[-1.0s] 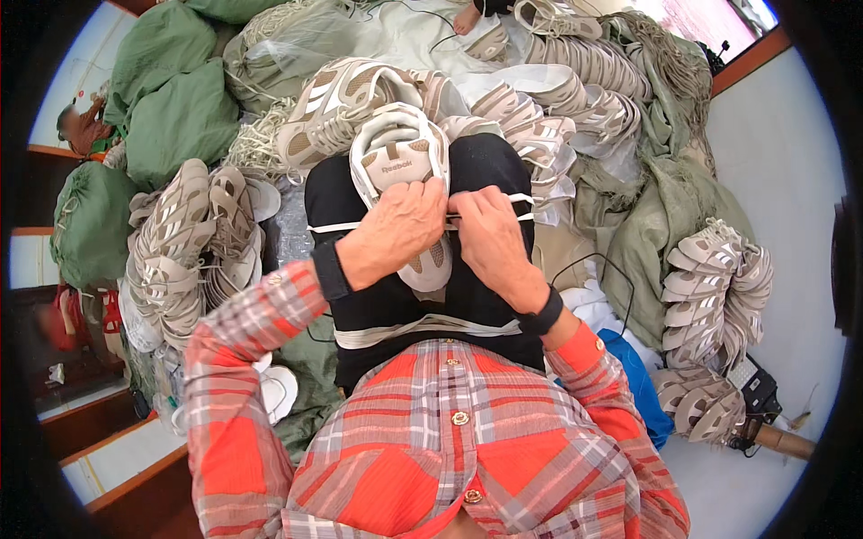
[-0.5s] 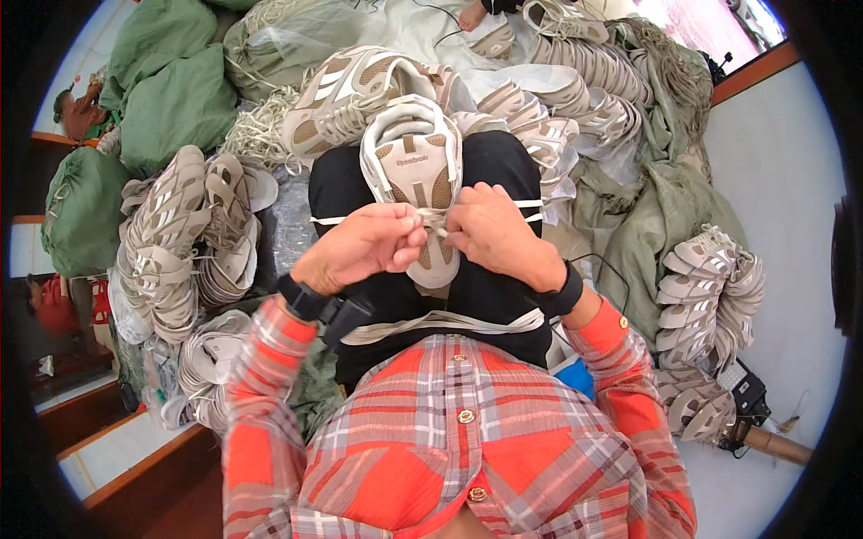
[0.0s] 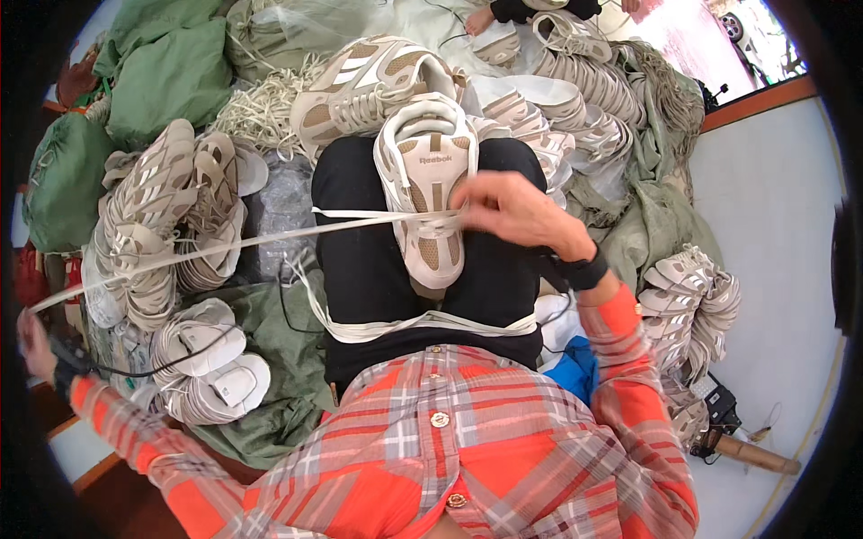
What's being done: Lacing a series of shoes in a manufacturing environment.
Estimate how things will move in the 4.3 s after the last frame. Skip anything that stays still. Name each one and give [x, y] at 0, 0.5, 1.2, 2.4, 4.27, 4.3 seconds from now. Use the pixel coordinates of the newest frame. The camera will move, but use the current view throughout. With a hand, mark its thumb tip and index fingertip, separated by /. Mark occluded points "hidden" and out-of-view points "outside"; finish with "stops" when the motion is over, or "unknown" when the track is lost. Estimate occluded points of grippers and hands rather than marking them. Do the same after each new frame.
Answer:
white flat shoelace: [344, 225] [333, 327] [410, 248] [427, 191] [470, 203] [470, 203]
right hand: [469, 223]/[465, 215] [367, 314]/[369, 306] [435, 215]/[429, 197] [526, 137]/[524, 133] [490, 204]/[488, 196] [489, 205]/[487, 197]

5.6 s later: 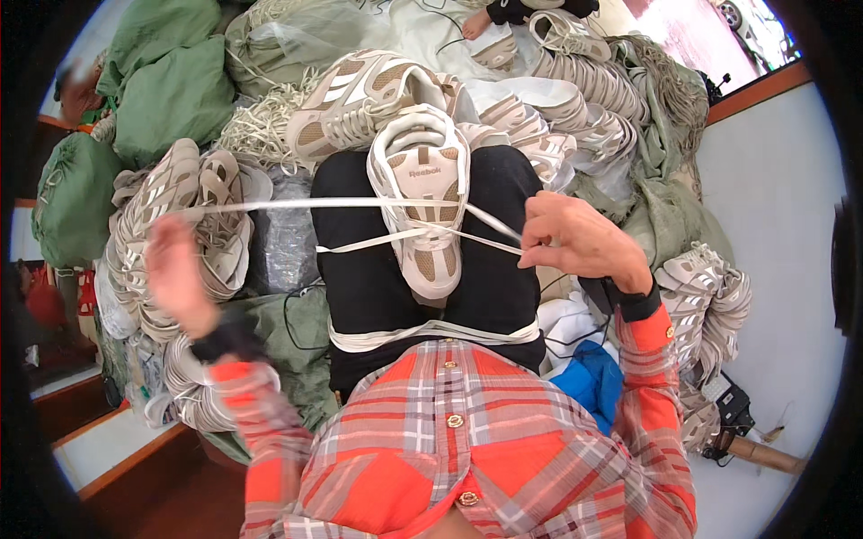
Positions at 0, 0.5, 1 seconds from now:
white flat shoelace: [418, 203] [216, 270] [542, 191]
right hand: [517, 261]/[519, 246] [287, 246]/[287, 247] unknown

